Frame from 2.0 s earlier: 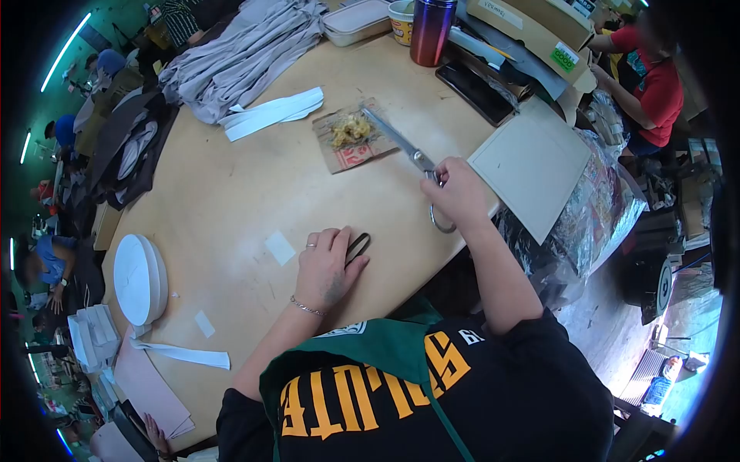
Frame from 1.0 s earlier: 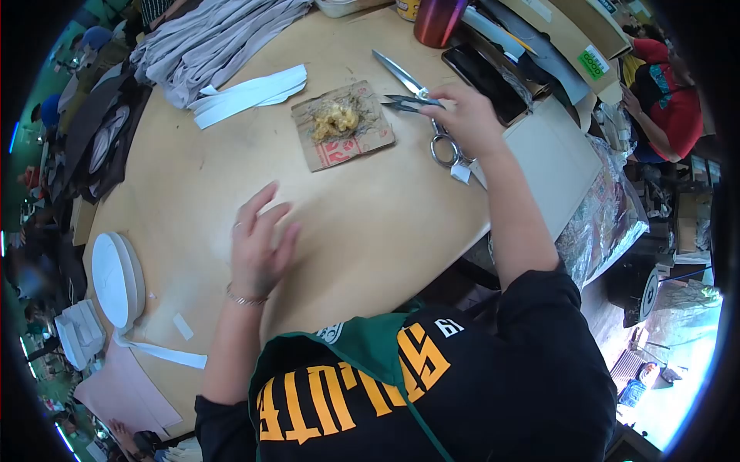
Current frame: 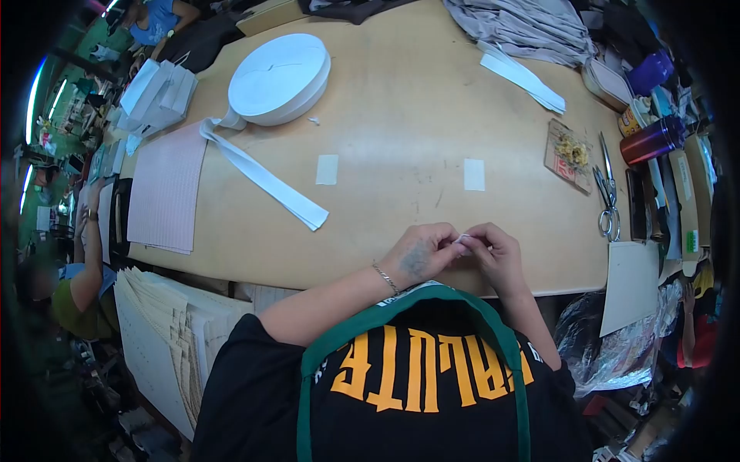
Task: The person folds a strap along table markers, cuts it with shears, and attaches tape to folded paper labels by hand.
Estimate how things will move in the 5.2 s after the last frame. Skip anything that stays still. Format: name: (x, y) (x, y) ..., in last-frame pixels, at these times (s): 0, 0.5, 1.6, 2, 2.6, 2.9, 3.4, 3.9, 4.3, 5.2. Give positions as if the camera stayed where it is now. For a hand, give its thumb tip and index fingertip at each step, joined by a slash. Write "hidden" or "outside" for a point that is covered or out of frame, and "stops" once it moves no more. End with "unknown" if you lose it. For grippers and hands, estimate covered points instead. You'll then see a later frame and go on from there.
small white paper label: (462, 239) (328, 182) (360, 182) (367, 184) (474, 180) (474, 181) (458, 203) (467, 199) (470, 197) (472, 176)
left hand: (463, 249)/(461, 249) (330, 188)/(330, 184) (357, 174)/(352, 169) (359, 187)/(351, 185) (455, 210)/(459, 193) (453, 206)/(459, 188) (457, 197)/(460, 192) (469, 196)/(467, 197) (472, 194)/(469, 194) (459, 205)/(470, 183)
right hand: (463, 242)/(465, 238) (326, 176)/(328, 170) (363, 186)/(367, 175) (379, 183)/(379, 177) (478, 177)/(481, 171) (478, 174)/(479, 170) (462, 207)/(469, 204) (470, 202)/(473, 200) (482, 196)/(483, 194) (478, 176)/(483, 167)

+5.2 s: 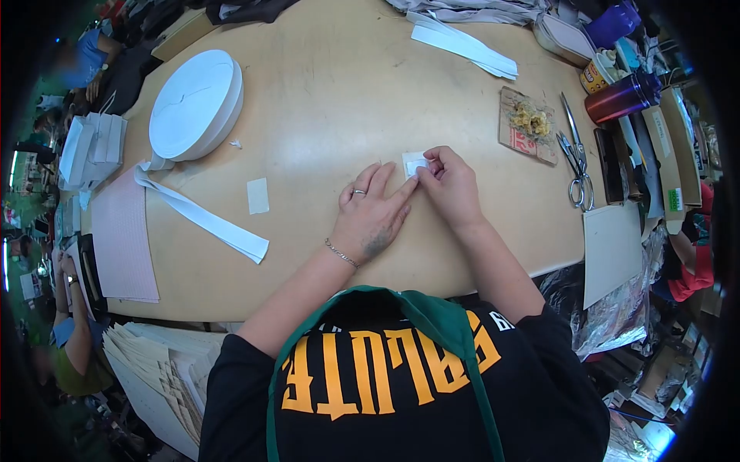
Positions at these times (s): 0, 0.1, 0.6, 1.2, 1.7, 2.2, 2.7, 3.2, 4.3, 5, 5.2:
small white paper label: (416, 167) (416, 167) (413, 186) (417, 175) (420, 178) (415, 178) (418, 178) (422, 201) stops
yellow pencil: (645, 155) (645, 155) (645, 155) (645, 155) (645, 155) (647, 160) (644, 158) (468, 158) (444, 163) stops
left hand: (403, 209)/(411, 182) (404, 208)/(411, 181) (412, 193)/(406, 189) (409, 208)/(416, 185) (409, 210)/(416, 186) (408, 210)/(418, 186) (407, 210)/(417, 187) (407, 239)/(415, 216) stops
right hand: (421, 169)/(426, 158) (421, 171)/(424, 157) (419, 186)/(419, 181) (425, 178)/(427, 171) (578, 172)/(582, 170) (650, 175)/(650, 174) (653, 176)/(653, 177) (423, 153)/(434, 153) (403, 157)/(417, 169) stops

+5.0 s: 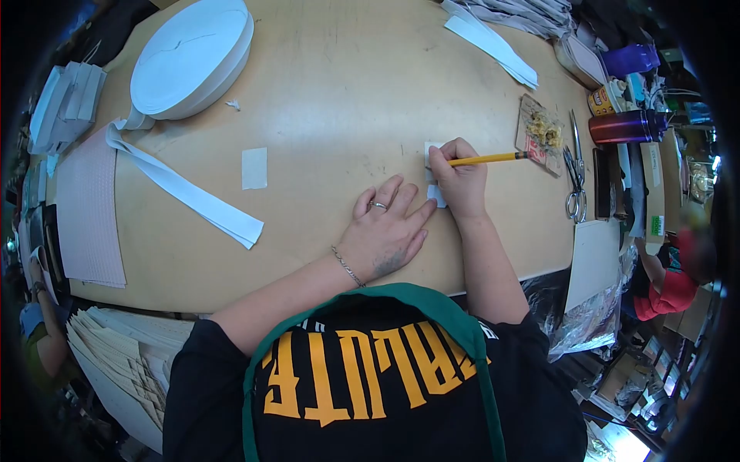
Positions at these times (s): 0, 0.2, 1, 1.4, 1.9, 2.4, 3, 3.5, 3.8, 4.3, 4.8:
small white paper label: (436, 195) (436, 195) (436, 195) (440, 190) (440, 191) (435, 166) (433, 163) stops
yellow pencil: (480, 159) (481, 164) (510, 154) stops
left hand: (420, 233)/(432, 207) (419, 233)/(431, 206) (419, 234)/(433, 205) (421, 233)/(434, 204) (420, 233)/(434, 205) (420, 238)/(430, 209) (418, 238)/(425, 212) (414, 195)/(423, 170) (415, 190)/(422, 166) stops
right hand: (430, 147)/(441, 164) (431, 144)/(441, 161) (477, 179)/(485, 167) (445, 196)/(449, 181) (442, 196)/(444, 184) (441, 166)/(440, 155) (438, 163)/(436, 153) stops

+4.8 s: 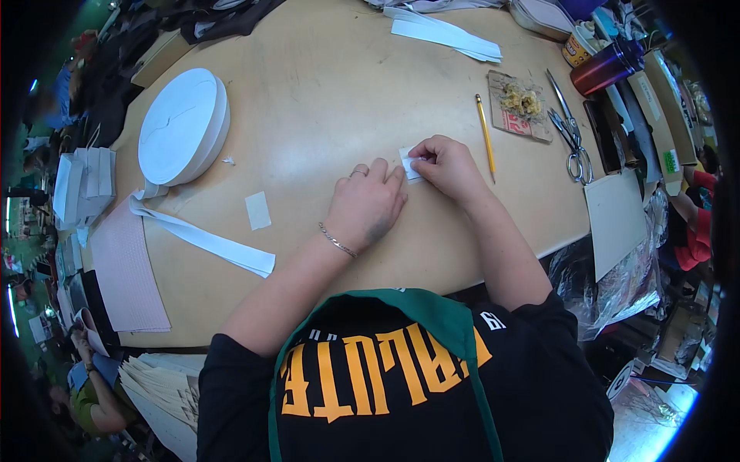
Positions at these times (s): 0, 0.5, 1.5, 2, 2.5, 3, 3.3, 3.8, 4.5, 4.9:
small white paper label: (412, 167) (414, 188) (385, 188) (384, 188) (382, 187) (388, 178) (418, 182) (418, 165) (411, 164) (409, 164)
piece of masking tape: (406, 155) (406, 155) (414, 163) (413, 166) (413, 167) (458, 198) (477, 109) (455, 95) (435, 95) (428, 95)
left hand: (398, 196)/(395, 172) (409, 191)/(404, 187) (375, 187)/(370, 188) (375, 187)/(370, 188) (372, 184)/(369, 186) (379, 177)/(377, 178) (408, 178)/(405, 180) (391, 191)/(390, 181) (392, 199)/(407, 176) (391, 199)/(408, 173)
right hand: (416, 163)/(414, 155) (414, 190)/(416, 174) (422, 153)/(425, 145) (426, 153)/(426, 152) (419, 157)/(420, 153) (461, 213)/(469, 187) (428, 179)/(474, 122) (428, 162)/(460, 109) (421, 160)/(446, 108) (421, 161)/(439, 108)

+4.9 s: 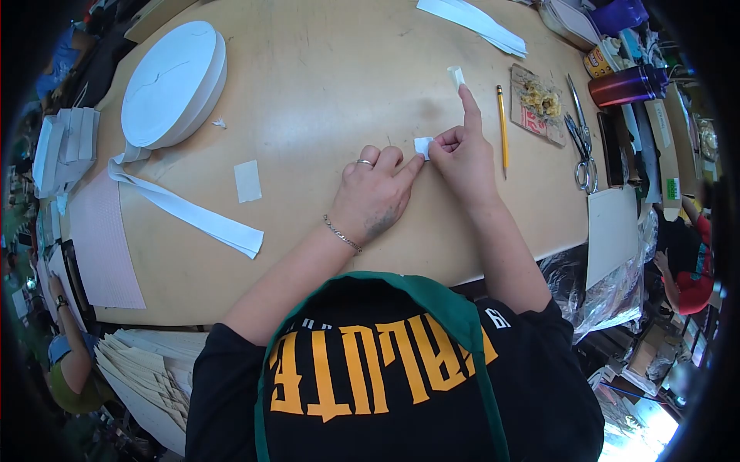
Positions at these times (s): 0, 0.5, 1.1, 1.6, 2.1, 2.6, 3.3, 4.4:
piece of masking tape: (456, 77) (453, 78) (447, 77) (442, 79) (443, 81) (445, 83) (449, 87) (456, 93)
left hand: (399, 182)/(421, 156) (400, 183)/(422, 155) (399, 183)/(422, 153) (404, 185)/(420, 157) (401, 188)/(421, 157) (401, 187)/(420, 157) (400, 188)/(419, 156) (410, 173)/(406, 159)

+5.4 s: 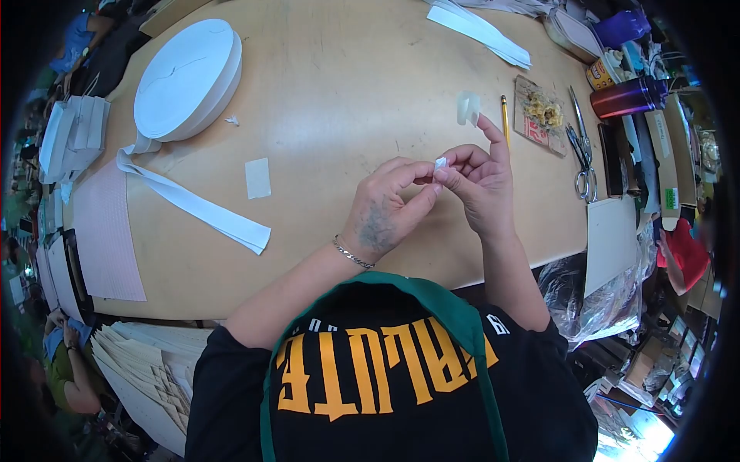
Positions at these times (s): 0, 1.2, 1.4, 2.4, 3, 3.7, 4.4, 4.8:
small white paper label: (441, 165) (434, 159) (431, 156) stops
piece of masking tape: (467, 109) (441, 102) (438, 106) (447, 106) (446, 106) (451, 103) (453, 106) (456, 142)
left hand: (433, 186)/(437, 173) (405, 198)/(402, 196) (411, 200)/(410, 196) (412, 197)/(426, 168) (412, 199)/(427, 166) (408, 190)/(425, 165) (399, 189)/(423, 165) (400, 190)/(423, 166)
right hand: (436, 170)/(470, 115) (431, 153)/(448, 110) (430, 149)/(447, 111) (425, 147)/(453, 113) (425, 146)/(451, 112) (427, 150)/(460, 109) (428, 151)/(463, 111) (470, 137)/(466, 140)

